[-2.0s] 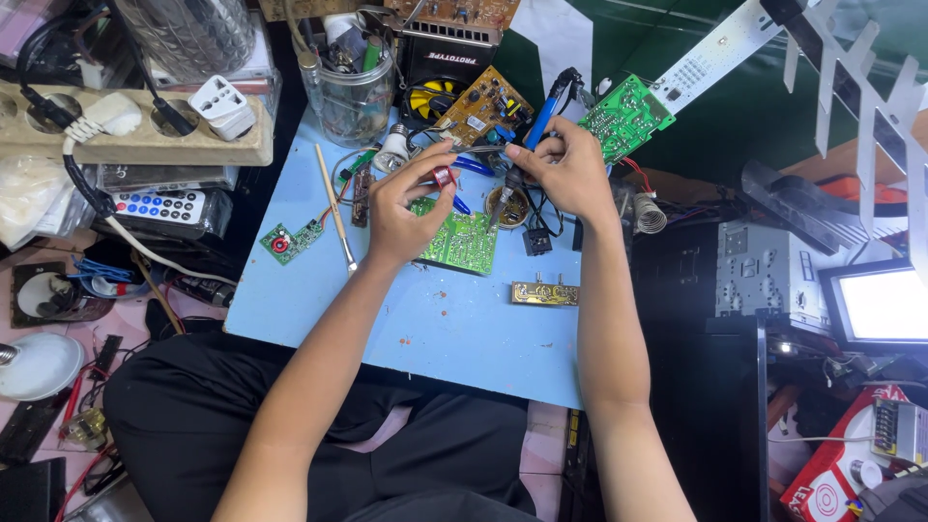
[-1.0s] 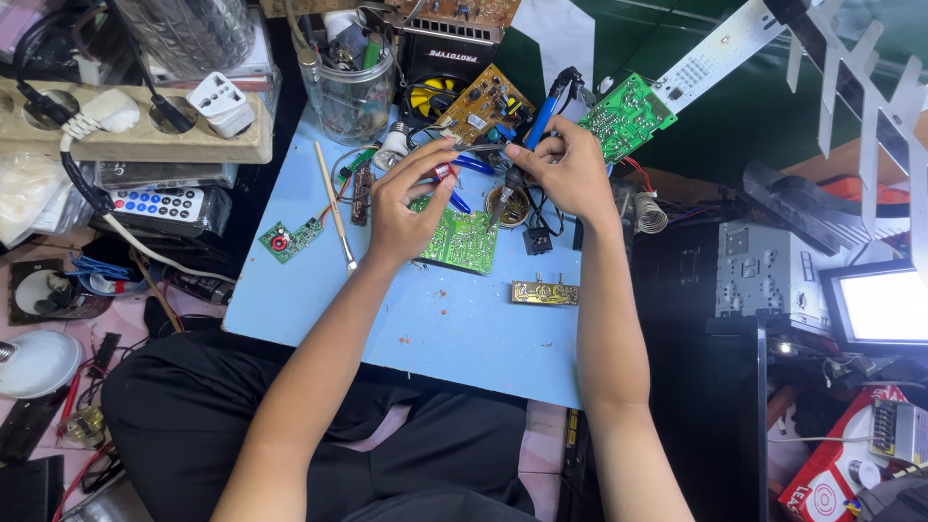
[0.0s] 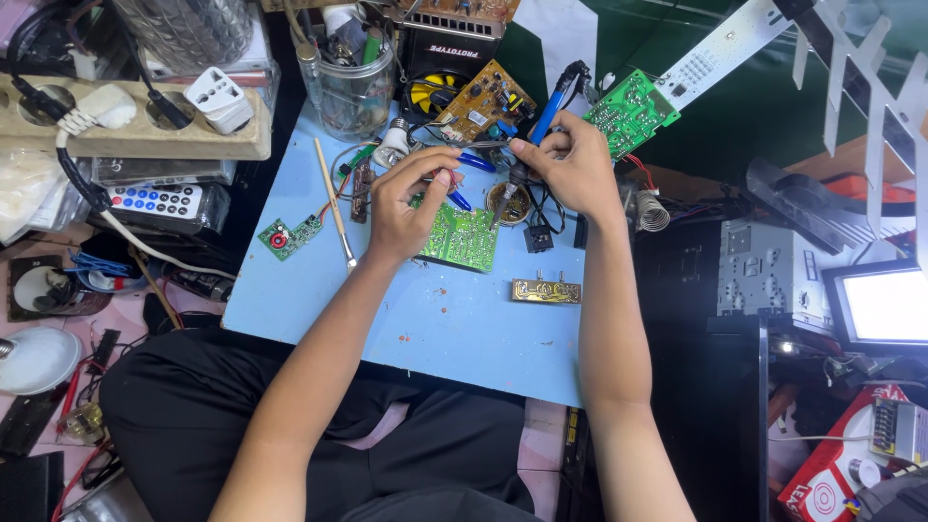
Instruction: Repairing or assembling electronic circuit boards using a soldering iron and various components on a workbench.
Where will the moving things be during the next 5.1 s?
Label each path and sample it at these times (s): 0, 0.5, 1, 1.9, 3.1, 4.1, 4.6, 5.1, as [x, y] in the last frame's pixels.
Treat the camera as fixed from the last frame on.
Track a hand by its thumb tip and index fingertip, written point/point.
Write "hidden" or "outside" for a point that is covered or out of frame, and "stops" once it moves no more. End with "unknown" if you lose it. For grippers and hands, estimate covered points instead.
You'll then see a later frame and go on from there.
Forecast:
blue soldering iron: [535, 139] [535, 139] [544, 137] [552, 128] [554, 144] [551, 151] [559, 145] [557, 143]
red solder wire spool: [439, 178] [434, 174] [474, 153] [543, 117] [548, 119] [518, 113] [451, 123] [421, 142]
left hand: [445, 169]/[458, 169] [442, 166]/[456, 163] [468, 126]/[480, 130] [545, 92]/[547, 101] [579, 54]/[572, 5] [507, 113]/[502, 92] [448, 127]/[435, 106] [409, 139]/[422, 131]
right hand: [516, 146]/[533, 141] [516, 146]/[533, 141] [522, 151]/[537, 141] [531, 135]/[546, 119] [528, 139]/[539, 133] [526, 157]/[531, 124] [535, 142]/[550, 136] [537, 140]/[548, 135]

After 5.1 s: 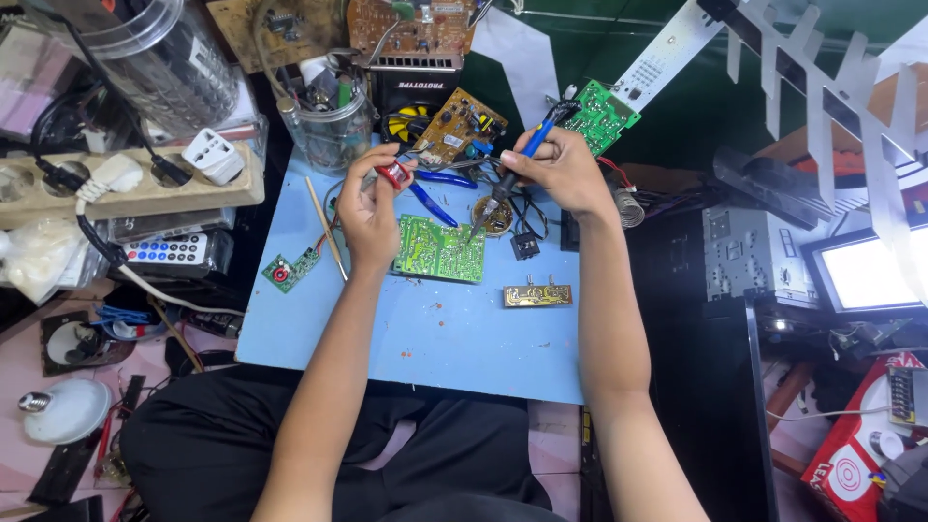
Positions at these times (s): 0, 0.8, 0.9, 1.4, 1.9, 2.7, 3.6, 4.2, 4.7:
blue soldering iron: [522, 158] [521, 160] [522, 158] [524, 167] [521, 168] [508, 165] stops
red solder wire spool: [394, 173] [414, 182] [412, 180] [427, 194] [436, 198] [441, 207] stops
left hand: [383, 171]/[395, 162] [432, 189]/[423, 186] [430, 188]/[413, 176] [445, 203]/[434, 176] [446, 203]/[444, 179] [457, 213]/[458, 188] [456, 221]/[458, 203] stops
right hand: [503, 157]/[514, 151] [502, 162]/[514, 161] [502, 157]/[513, 161] [509, 178]/[520, 159] [506, 178]/[510, 165] [494, 181]/[496, 161] [499, 185]/[509, 174] stops

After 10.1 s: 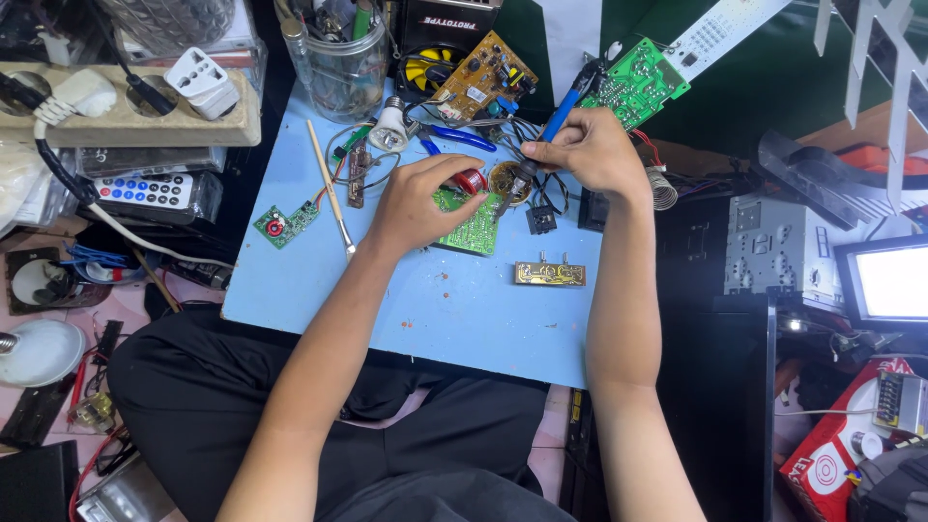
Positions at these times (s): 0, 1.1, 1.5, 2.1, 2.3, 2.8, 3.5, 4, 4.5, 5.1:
right hand: [535, 149]/[550, 144] [521, 148]/[542, 150] [514, 147]/[537, 149] [519, 146]/[537, 148] [519, 146]/[536, 147] [516, 142]/[537, 142] [520, 133]/[534, 136] [526, 132]/[536, 128] stops

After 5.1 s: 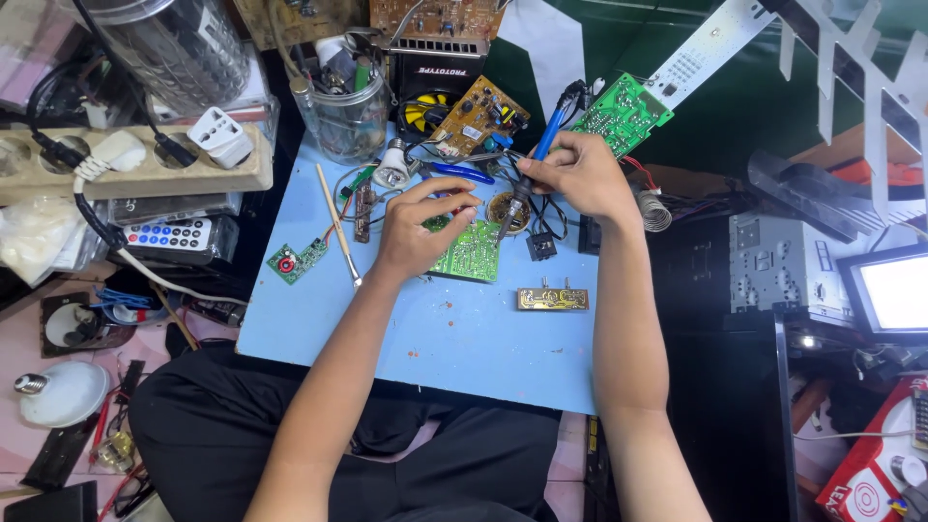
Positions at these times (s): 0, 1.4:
red solder wire spool: [458, 210] [456, 186]
left hand: [472, 207]/[478, 203] [470, 201]/[461, 184]

